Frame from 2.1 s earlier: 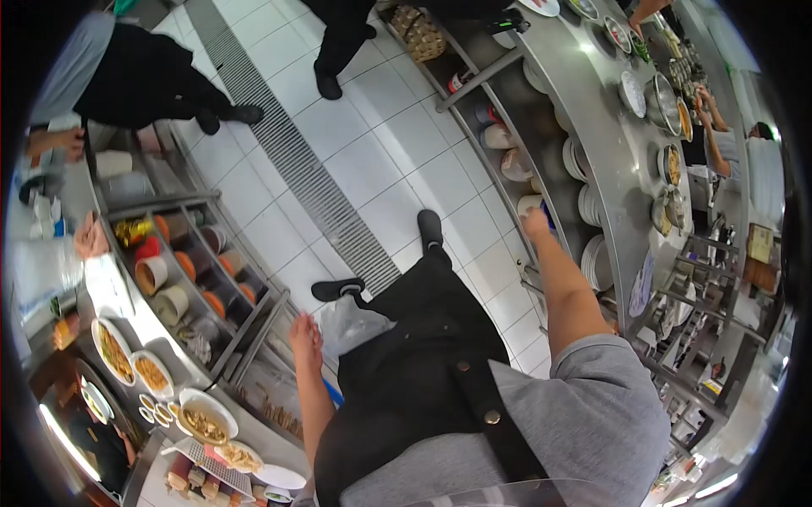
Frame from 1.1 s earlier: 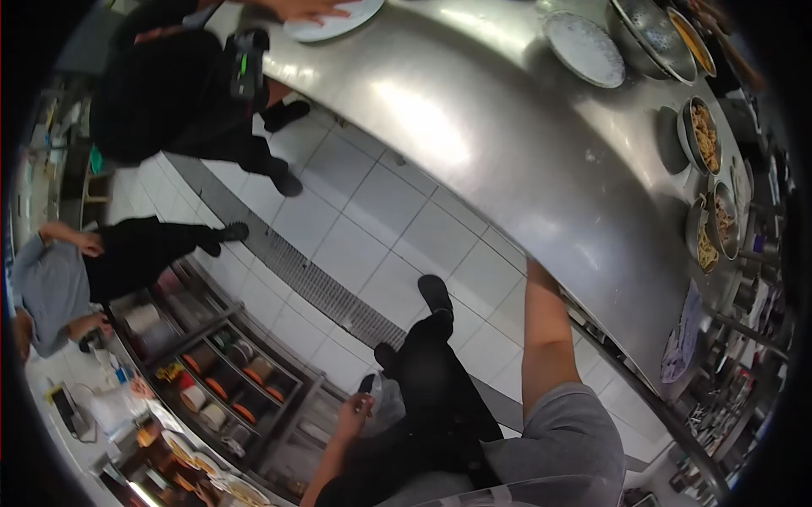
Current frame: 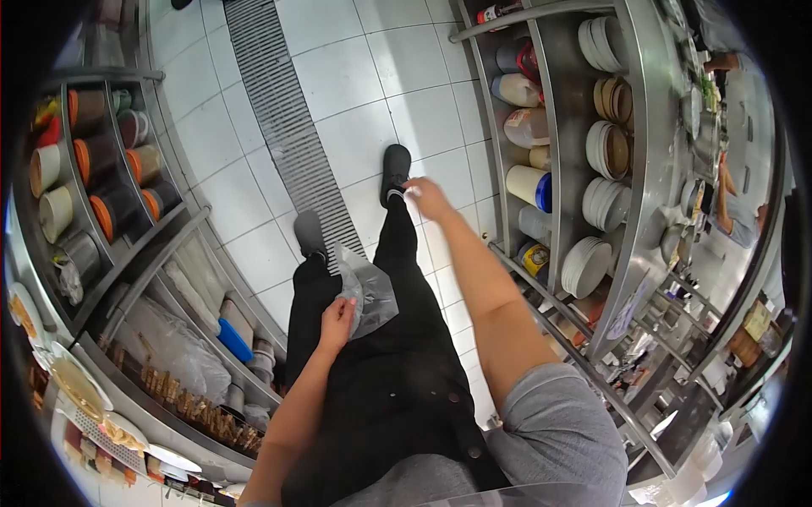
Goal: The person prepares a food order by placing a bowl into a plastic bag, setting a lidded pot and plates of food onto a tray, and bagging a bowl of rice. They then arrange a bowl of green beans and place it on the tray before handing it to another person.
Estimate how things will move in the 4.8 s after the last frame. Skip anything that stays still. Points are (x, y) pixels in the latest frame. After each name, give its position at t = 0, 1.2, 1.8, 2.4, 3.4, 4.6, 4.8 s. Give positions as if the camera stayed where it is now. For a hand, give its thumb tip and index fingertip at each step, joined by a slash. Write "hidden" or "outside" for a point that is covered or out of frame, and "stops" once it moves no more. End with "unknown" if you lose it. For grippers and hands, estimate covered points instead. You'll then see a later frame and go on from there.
clear plastic bag: (365, 294) hidden (393, 355) outside (275, 494) (161, 449) (159, 454)
tan clay pot lid: (606, 99) hidden (520, 386) outside outside outside outside
left hand: (352, 299)/(348, 314) (344, 241)/(337, 259) (255, 238)/(324, 226) unknown
right hand: (410, 194)/(409, 185) (591, 129)/(592, 126) (444, 350)/(434, 346) outside outside/(227, 502) unknown

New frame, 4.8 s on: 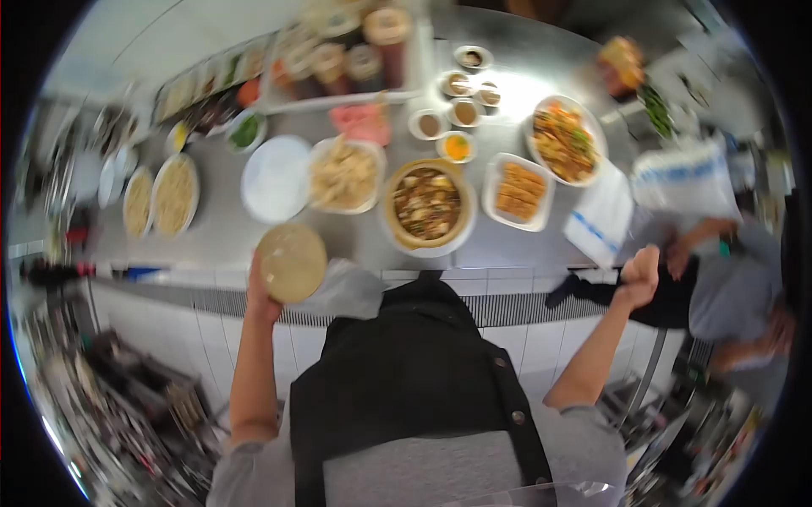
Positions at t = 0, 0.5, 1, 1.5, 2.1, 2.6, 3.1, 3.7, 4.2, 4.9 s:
clear plastic bag: (343, 289) (274, 312) (209, 330) (210, 329) (213, 328) (222, 313) (213, 316) (204, 324) (207, 324) (241, 305)
tan clay pot lid: (291, 262) (265, 260) (206, 268) (203, 270) (197, 264) (209, 268) (208, 261) (193, 275) (208, 266) (225, 288)
peach-pink wiping cloth: (643, 262) (248, 277) (205, 281) (197, 266) (221, 292) (210, 267) (213, 253) (227, 218) (213, 270) (218, 231)
left hand: (259, 250)/(281, 240) (218, 266)/(237, 261) (164, 289)/(173, 284) (165, 285)/(167, 279) (160, 283)/(167, 279) (163, 283)/(183, 280) (157, 280)/(176, 276) (150, 296)/(167, 288) (162, 282)/(178, 281) (185, 283)/(209, 274)
right hand: (650, 270)/(644, 259) (238, 285)/(230, 271) (192, 295)/(187, 291) (189, 280)/(182, 278) (192, 284)/(190, 278) (196, 294)/(191, 290) (187, 288)/(184, 283) (211, 248)/(206, 233) (193, 290)/(186, 289) (216, 279)/(194, 262)

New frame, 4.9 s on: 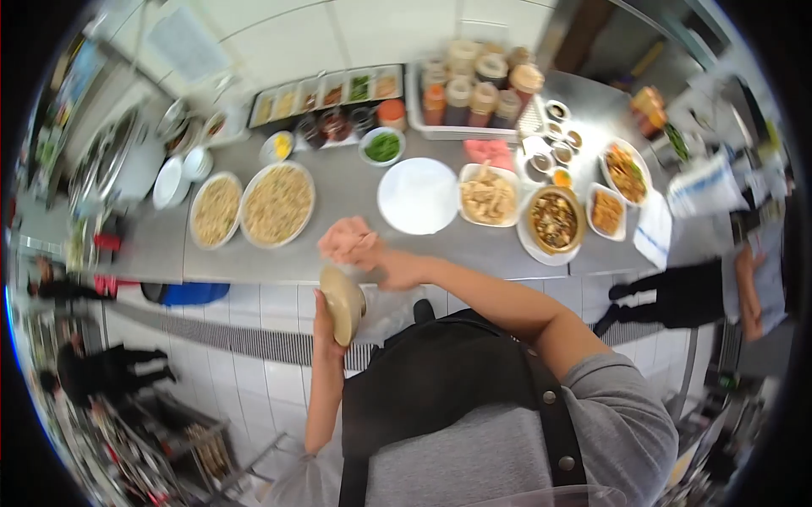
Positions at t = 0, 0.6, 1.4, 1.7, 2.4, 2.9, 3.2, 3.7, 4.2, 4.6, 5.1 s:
clear plastic bag: (387, 314) (540, 292) (536, 314) (541, 297) (533, 289) (541, 289) (547, 288) (541, 281) (536, 273) (531, 268) (526, 283)
tan clay pot lid: (341, 305) (519, 237) (550, 221) (549, 220) (546, 223) (554, 219) (564, 220) (601, 214) (615, 183) stops
white plate of stir-fried vegetables: (625, 172) (625, 172) (625, 172) (625, 172) (613, 140) (607, 131) stops
square white dish of fried rolls: (606, 212) (606, 212) (606, 212) (606, 212) (606, 212) (607, 211) (613, 208) (654, 162) (645, 149) stops
tan clay pot of stew: (554, 219) (554, 219) (554, 219) (554, 219) (549, 224) (555, 222) (564, 223) (600, 217) (613, 187) stops
white underplate: (551, 228) (551, 228) (551, 228) (551, 228) (548, 233) (554, 230) (562, 230) (595, 224) (609, 194) stops
left hand: (314, 289)/(342, 282) (512, 238)/(520, 266) (553, 264)/(536, 270) (548, 257)/(535, 248) (535, 259)/(529, 251) (542, 255)/(536, 247) (549, 259)/(547, 250) (579, 241)/(578, 237) (602, 208)/(598, 213) (599, 229)/(589, 243) (587, 231)/(581, 242)
right hand: (374, 279)/(346, 260) (539, 241)/(542, 216) (572, 223)/(571, 202) (644, 197)/(641, 195) (630, 159)/(621, 166) (620, 198)/(613, 199) (627, 203)/(625, 206) (664, 180)/(660, 182) (652, 182)/(659, 177) (646, 211)/(653, 196) (649, 220)/(671, 210)

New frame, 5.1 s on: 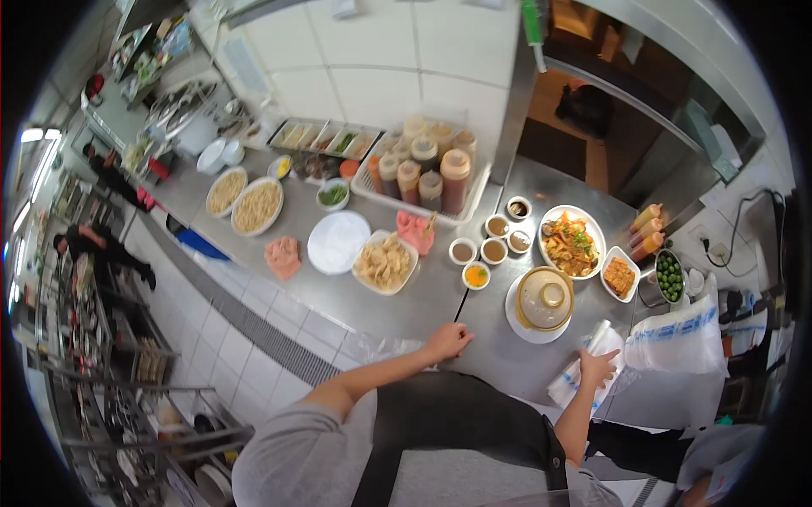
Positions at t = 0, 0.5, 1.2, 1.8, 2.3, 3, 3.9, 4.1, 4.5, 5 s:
clear plastic bag: (378, 349) (351, 361) (269, 291) (273, 306) (344, 396) (430, 393) (518, 403) (513, 408) (464, 409) (470, 381)
flat pack of white bags with blue print: (586, 365) (612, 371) (598, 381) (598, 381) (598, 381) (613, 379) (625, 376) (624, 379) (612, 396) (602, 398)
large white bowl of fried rice: (258, 207) (258, 207) (258, 207) (255, 225) (369, 307) (544, 396) (594, 344) (597, 338) stops
left hand: (474, 335)/(464, 343) (379, 310)/(380, 322) (256, 231)/(263, 231) (251, 253)/(255, 254) (339, 347)/(337, 343) (506, 407)/(504, 409) (568, 370)/(565, 372) (562, 377)/(563, 371) (503, 390)/(508, 387) (494, 393)/(498, 389)
right hand: (581, 355)/(619, 352) (603, 366)/(624, 350) (531, 367)/(558, 361) (537, 364)/(552, 354) (556, 340)/(557, 333) (603, 391)/(631, 380) (614, 395)/(630, 387) (614, 393)/(635, 387) (599, 397)/(618, 383) (596, 394)/(612, 383)

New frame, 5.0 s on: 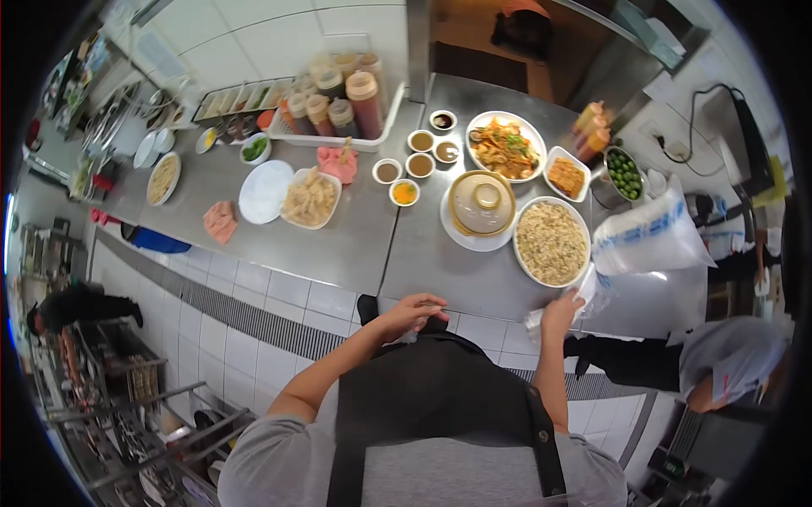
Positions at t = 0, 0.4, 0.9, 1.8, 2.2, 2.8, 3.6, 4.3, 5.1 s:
clear plastic bag: (411, 300) (406, 267) (398, 218) hidden hidden hidden hidden (434, 271) (336, 302)
flat pack of white bags with blue print: (571, 307) (570, 306) (574, 305) (573, 302) (571, 302) (572, 304) (632, 301) (620, 295) (620, 295)
left hand: (440, 310)/(446, 306) (445, 303)/(452, 296) (432, 143)/(428, 126) outside (401, 117)/(422, 85) (463, 329)/(481, 311) (498, 335)/(508, 323) (371, 185)/(400, 187) (297, 254)/(304, 251)
right hand: (563, 303)/(578, 289) (560, 298)/(592, 282) (557, 300)/(587, 297) (553, 301)/(583, 298) (553, 303)/(587, 304) (556, 306)/(592, 312) (627, 306)/(638, 310) (449, 276)/(485, 218) (380, 282)/(376, 279)

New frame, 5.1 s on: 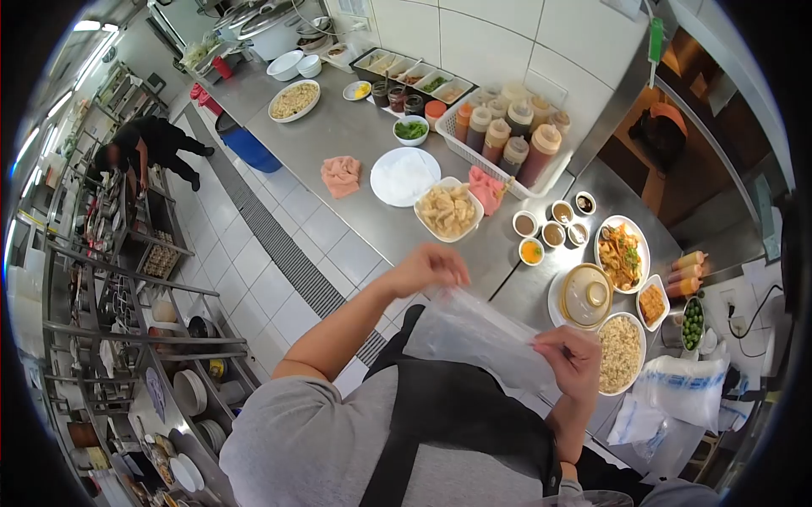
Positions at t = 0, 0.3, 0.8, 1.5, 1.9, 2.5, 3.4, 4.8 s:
clear plastic bag: (480, 340) (459, 313) (422, 284) (384, 265) (382, 258) (369, 244) (377, 283) outside
peach-pink wiping cloth: (340, 175) (341, 171) (340, 148) (332, 148) (332, 148) (332, 148) hidden hidden
white paper liner: (405, 176) (405, 176) (405, 176) (383, 181) (365, 171) (370, 229) (394, 307) outside
round white plate: (405, 176) (405, 176) (405, 176) (405, 176) (405, 176) (405, 176) (367, 175) outside
left hand: (456, 274)/(458, 272) (350, 165)/(347, 165) (357, 148)/(355, 137) (360, 179)/(355, 173) (341, 168)/(338, 170) (368, 212)/(369, 216) (344, 177)/(346, 161) outside
right hand: (538, 346)/(537, 343) (496, 322)/(496, 320) (408, 308)/(412, 308) (374, 290)/(376, 291) (372, 285)/(375, 282) (383, 238)/(393, 221) (388, 318)/(395, 311) outside

